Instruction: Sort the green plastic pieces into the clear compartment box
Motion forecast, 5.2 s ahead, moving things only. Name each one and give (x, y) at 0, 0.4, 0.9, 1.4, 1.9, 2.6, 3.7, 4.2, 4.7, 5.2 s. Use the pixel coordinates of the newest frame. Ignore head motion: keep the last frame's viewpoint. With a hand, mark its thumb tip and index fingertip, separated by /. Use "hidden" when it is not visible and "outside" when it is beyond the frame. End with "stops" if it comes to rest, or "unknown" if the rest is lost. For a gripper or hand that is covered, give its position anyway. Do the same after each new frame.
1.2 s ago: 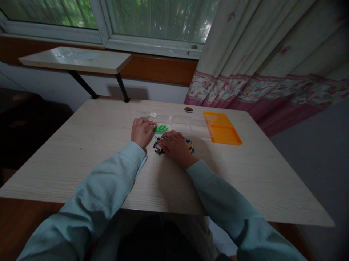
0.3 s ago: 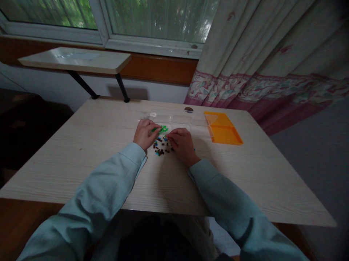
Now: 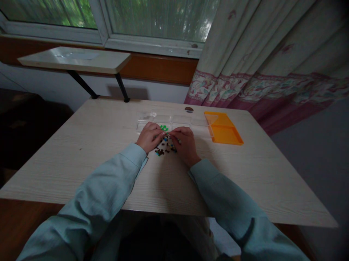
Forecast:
small green plastic piece: (166, 133) (165, 134) (157, 126) hidden hidden hidden hidden hidden hidden hidden
small green plastic piece: hidden hidden hidden (160, 154) (160, 154) (160, 152) (168, 137) (158, 127) hidden hidden
left hand: (165, 134)/(165, 135) (166, 135)/(167, 135) (156, 125)/(156, 125) (155, 125)/(155, 124) (155, 126)/(155, 124) (155, 126)/(156, 123) (166, 137)/(167, 139) (159, 127)/(157, 129) (156, 124)/(153, 127) (154, 125)/(153, 126)
right hand: (171, 135)/(168, 134) (170, 137)/(166, 133) (165, 145)/(163, 144) (165, 148)/(162, 146) (162, 157)/(160, 154) (164, 153)/(162, 153) (170, 140)/(169, 138) (168, 142)/(166, 140) (164, 149)/(162, 148) (167, 143)/(165, 143)

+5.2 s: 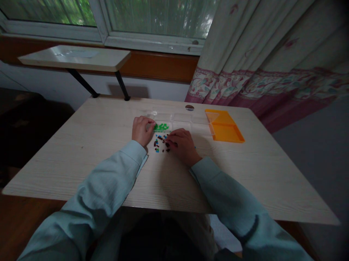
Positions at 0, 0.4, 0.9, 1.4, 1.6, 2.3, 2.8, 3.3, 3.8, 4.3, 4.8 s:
small green plastic piece: (166, 139) (171, 133) (171, 132) (169, 132) (169, 133) (155, 123) hidden hidden hidden hidden hidden
small green plastic piece: hidden hidden hidden hidden hidden hidden hidden hidden (181, 136) (173, 135) (169, 136)
left hand: (154, 124)/(154, 124) (155, 123)/(156, 124) (169, 136)/(170, 130) (168, 135)/(170, 132) (168, 135)/(170, 131) (154, 123)/(153, 124) (155, 123)/(154, 124) (155, 123)/(154, 125) (155, 123)/(155, 124) (168, 134)/(170, 132) (169, 137)/(169, 138)
right hand: (167, 141)/(166, 141) (173, 133)/(172, 134) (173, 132)/(172, 134) (172, 132)/(171, 135) (172, 133)/(170, 135) (180, 129)/(178, 131) (184, 137)/(185, 138) (183, 137)/(182, 139) (181, 136)/(181, 138) (176, 136)/(175, 135) (172, 138)/(171, 137)

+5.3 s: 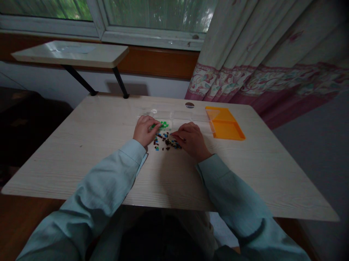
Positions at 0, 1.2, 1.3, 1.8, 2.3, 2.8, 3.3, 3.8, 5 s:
small green plastic piece: hidden hidden hidden (179, 133) (177, 131) (171, 133) (167, 130) (156, 118) hidden
left hand: (161, 125)/(160, 125) (156, 123)/(156, 122) (156, 122)/(156, 122) (155, 121)/(157, 120) (161, 125)/(164, 124) (170, 134)/(170, 139) (167, 131)/(169, 133) (154, 120)/(156, 117) (156, 121)/(154, 124)
right hand: (173, 136)/(172, 136) (178, 145)/(175, 145) (178, 145)/(174, 146) (180, 135)/(179, 135) (179, 132)/(178, 132) (175, 136)/(171, 134) (171, 138)/(167, 131) (169, 142)/(166, 140) (163, 149)/(164, 148)

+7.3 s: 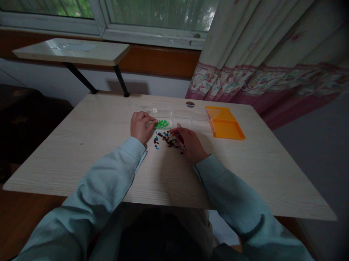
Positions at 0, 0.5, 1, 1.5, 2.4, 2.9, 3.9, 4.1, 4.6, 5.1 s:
small green plastic piece: hidden hidden hidden (157, 136) (169, 128) (169, 127) (158, 122) hidden hidden hidden
left hand: (156, 121)/(155, 121) (153, 121)/(157, 118) (151, 122)/(158, 120) (152, 122)/(158, 119) (167, 130)/(169, 131) (167, 130)/(167, 132) (157, 122)/(157, 121) stops
right hand: (180, 124)/(171, 132) (174, 128)/(168, 134) (159, 139)/(157, 138) (161, 139)/(158, 137) (171, 127)/(171, 129) (172, 126)/(171, 129) (191, 121)/(186, 122) (174, 133)/(172, 132) (169, 136)/(167, 133) (171, 135)/(172, 135)

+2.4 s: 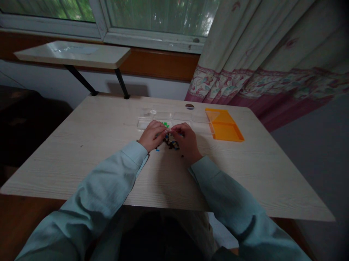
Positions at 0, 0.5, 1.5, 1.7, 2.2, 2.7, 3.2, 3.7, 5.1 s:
small green plastic piece: (170, 130) (170, 129) (158, 124) hidden hidden hidden hidden hidden hidden
small green plastic piece: hidden hidden hidden hidden hidden hidden hidden (166, 137) (171, 130)
left hand: (168, 132)/(170, 133) (168, 132)/(167, 134) (157, 124)/(157, 123) (157, 124)/(157, 123) (156, 123)/(158, 121) (156, 123)/(158, 121) (156, 123)/(158, 121) (158, 124)/(159, 123) (168, 133)/(169, 129)
right hand: (171, 130)/(172, 131) (172, 129)/(171, 131) (191, 123)/(186, 124) (174, 135)/(172, 134) (169, 138)/(167, 135) (171, 137)/(173, 137) (170, 137)/(169, 136) (168, 138)/(167, 139) (173, 132)/(170, 134)

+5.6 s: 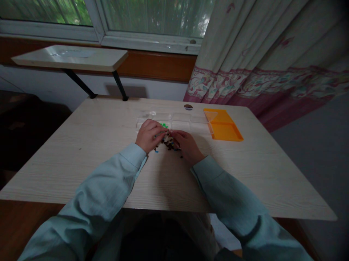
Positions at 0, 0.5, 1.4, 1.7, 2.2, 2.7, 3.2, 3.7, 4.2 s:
small green plastic piece: (169, 130) (156, 122) hidden hidden hidden hidden hidden hidden hidden
left hand: (166, 133)/(168, 130) (155, 124)/(155, 122) (154, 126)/(155, 124) (154, 126)/(155, 124) (160, 130)/(163, 128) (166, 147)/(168, 143) (165, 145)/(163, 137) (168, 135)/(170, 132) (164, 134)/(167, 130)
right hand: (171, 131)/(169, 137) (188, 125)/(182, 126) (191, 136)/(189, 136) (190, 138)/(188, 137) (182, 144)/(177, 142) (175, 149)/(170, 145) (172, 147)/(170, 146) (178, 138)/(176, 139) (185, 133)/(183, 133)

